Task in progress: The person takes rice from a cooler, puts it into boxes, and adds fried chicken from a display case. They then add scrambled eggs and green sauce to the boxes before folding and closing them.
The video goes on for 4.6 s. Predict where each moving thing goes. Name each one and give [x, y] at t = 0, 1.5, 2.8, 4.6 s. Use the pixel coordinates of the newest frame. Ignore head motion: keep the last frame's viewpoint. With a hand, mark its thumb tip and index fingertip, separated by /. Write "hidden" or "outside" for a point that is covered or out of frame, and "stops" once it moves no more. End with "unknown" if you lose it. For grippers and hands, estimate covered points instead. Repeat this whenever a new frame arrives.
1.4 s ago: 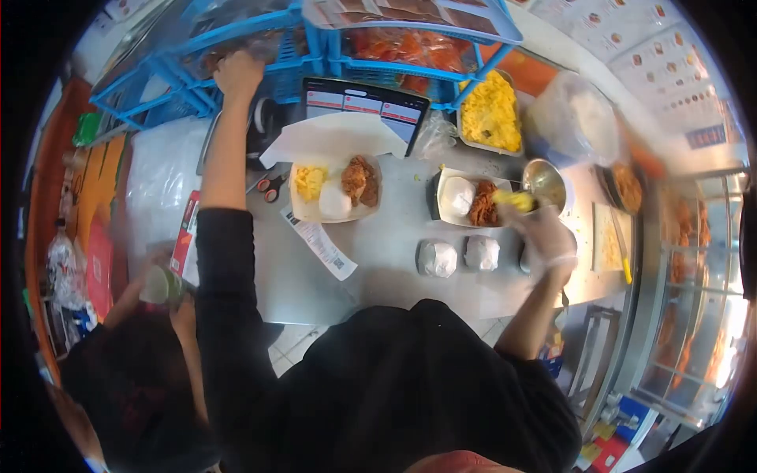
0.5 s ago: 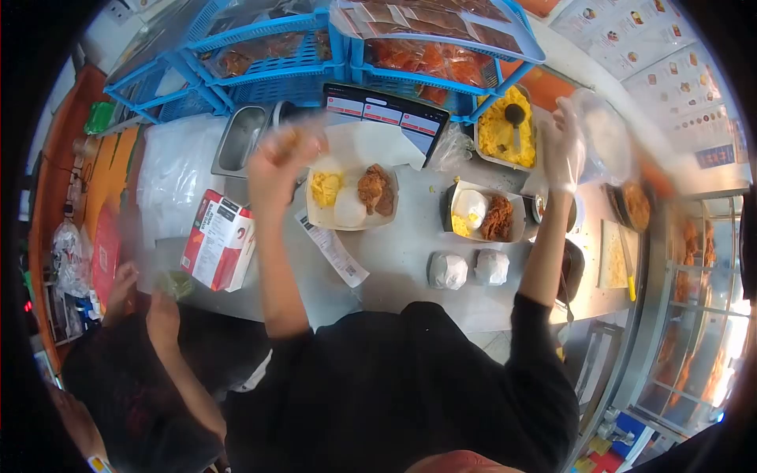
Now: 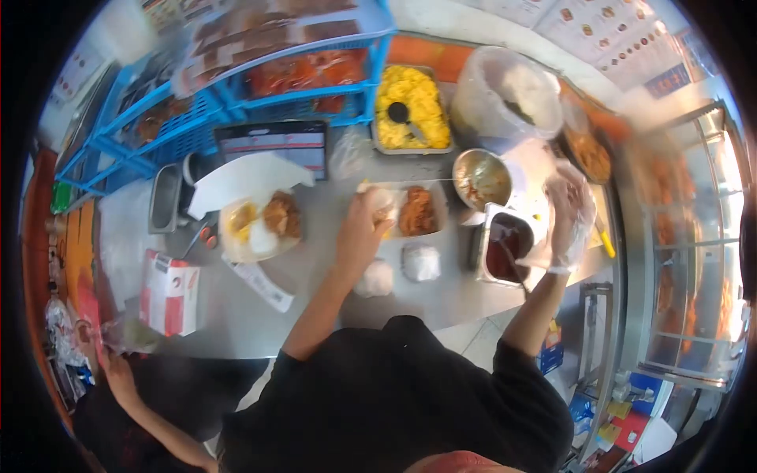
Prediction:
steel pan of dark sauce: [506, 246] [549, 174] [546, 153] [546, 153]
left hand: [384, 219]/[370, 197] [553, 163]/[533, 169] [338, 260]/[323, 244] [258, 304]/[252, 295]
right hand: [556, 181]/[562, 166] [569, 187]/[566, 188] [533, 104]/[522, 103] [535, 130]/[533, 119]

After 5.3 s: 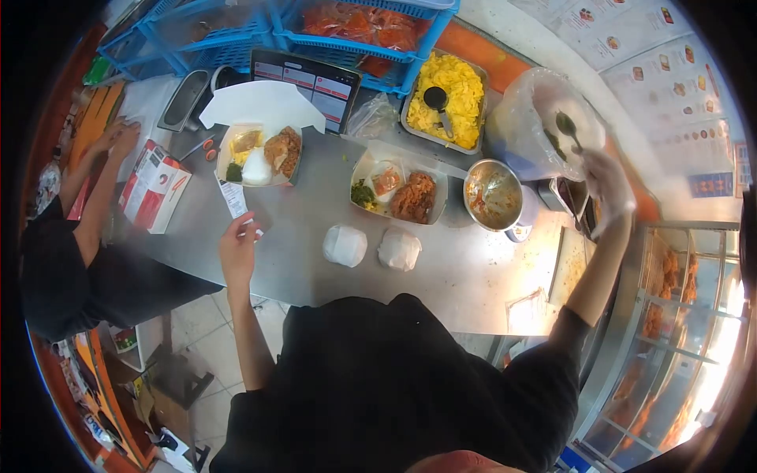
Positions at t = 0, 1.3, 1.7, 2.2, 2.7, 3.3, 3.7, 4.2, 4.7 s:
takeaway box with rice, egg and saucy chicken: [397, 190] [397, 190] [397, 190] [397, 190] [381, 176] [352, 192] [399, 191] [258, 214] [219, 203]
dark serving spoon: [568, 128] [412, 142] hidden hidden hidden hidden hidden hidden hidden
white order receipt: [235, 201] [229, 209] [229, 209] [229, 209] [227, 210] [216, 219] [209, 222] [213, 255] [213, 255]
left hand: [251, 226]/[251, 214] [226, 235]/[225, 222] [266, 224]/[266, 213] [244, 258]/[242, 247] [237, 222]/[228, 210] [238, 236]/[222, 205] [234, 241]/[217, 207] [231, 255]/[188, 221] [328, 279]/[343, 252]
right hand: [587, 161]/[577, 152] [439, 192]/[435, 162] [513, 107]/[509, 94] [420, 107]/[419, 106] [370, 182]/[374, 177] [398, 179]/[410, 177] [446, 188]/[448, 183] [318, 215]/[320, 201] [382, 263]/[401, 228]

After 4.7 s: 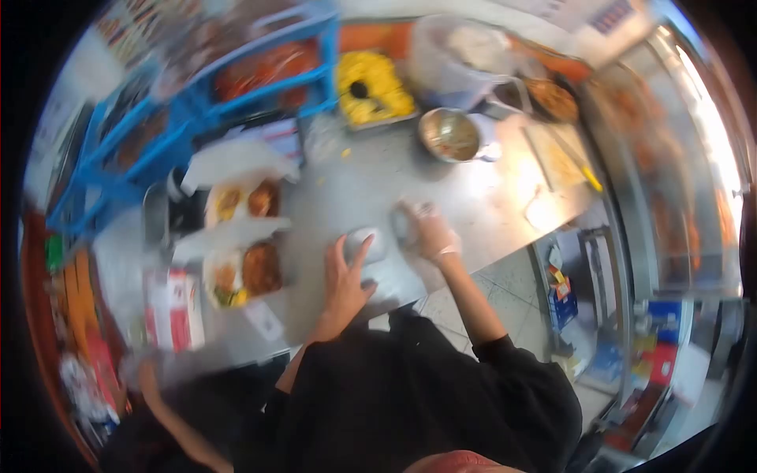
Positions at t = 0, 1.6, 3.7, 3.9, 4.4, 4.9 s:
paper-wrapped rice ball: [364, 245] hidden hidden hidden [385, 199] [385, 199]
paper-wrapped rice ball: [406, 225] hidden hidden hidden [419, 181] [419, 181]
white order receipt: hidden [713, 227] hidden [734, 231] [624, 239] [621, 238]
red cardboard takeaway box: hidden hidden hidden [729, 237] [644, 263] [627, 255]
left hand: [373, 277]/[372, 243] [713, 232]/[715, 229] unknown
right hand: [405, 239]/[402, 202] [713, 234]/[716, 233] unknown

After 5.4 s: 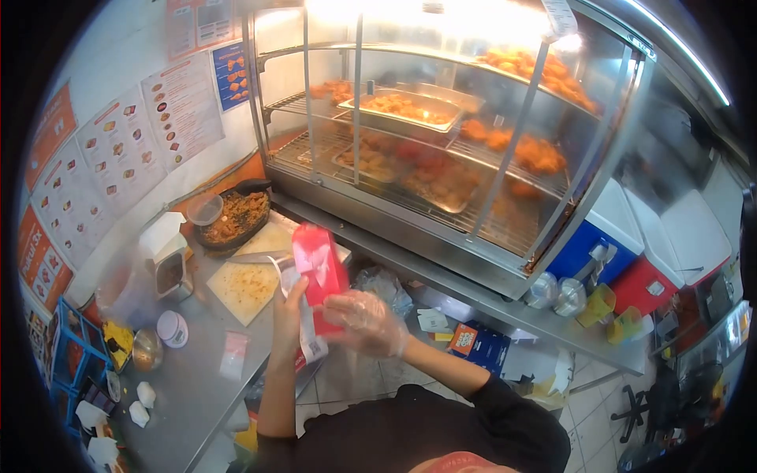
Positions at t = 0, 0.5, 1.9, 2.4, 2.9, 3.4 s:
white order receipt: [290, 281] [297, 275] [323, 327] [330, 335] [252, 372] [139, 440]
red cardboard takeaway box: [322, 278] [331, 253] [306, 301] [343, 314] [291, 353] [197, 409]
left hand: [301, 276]/[304, 269] [332, 268]/[326, 272] [312, 307]/[336, 311] [343, 325]/[340, 319] [268, 371]/[250, 352] [148, 434]/[136, 423]
right hand: [336, 336]/[332, 322] [383, 314]/[376, 303] [368, 324]/[359, 309] [371, 288]/[356, 269] [291, 331]/[298, 317] [198, 422]/[175, 399]

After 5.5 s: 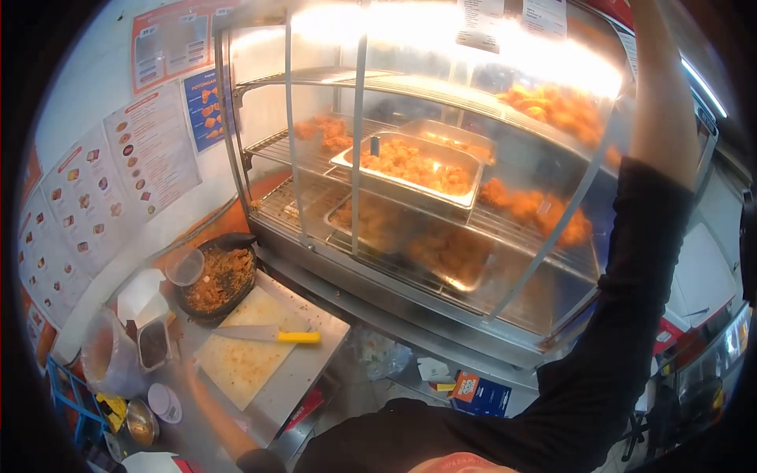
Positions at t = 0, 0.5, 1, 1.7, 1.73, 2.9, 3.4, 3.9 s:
red cardboard takeaway box: hidden hidden hidden outside outside [243, 450] [270, 404] [309, 435]

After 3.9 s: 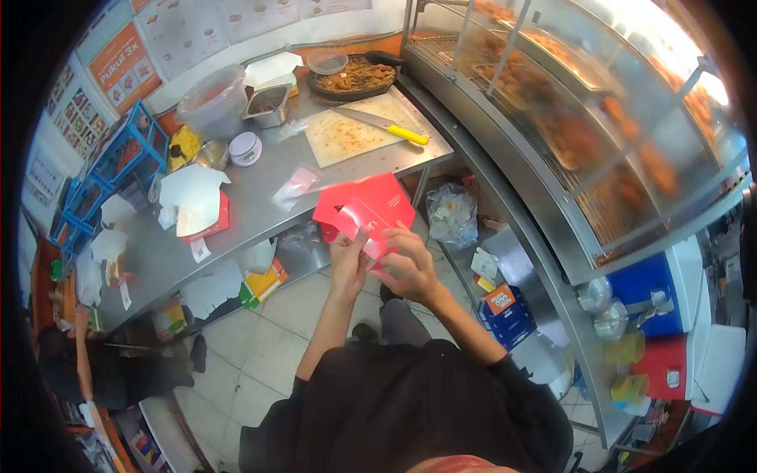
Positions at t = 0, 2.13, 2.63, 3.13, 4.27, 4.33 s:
red cardboard takeaway box: [365, 214] [291, 119] stops

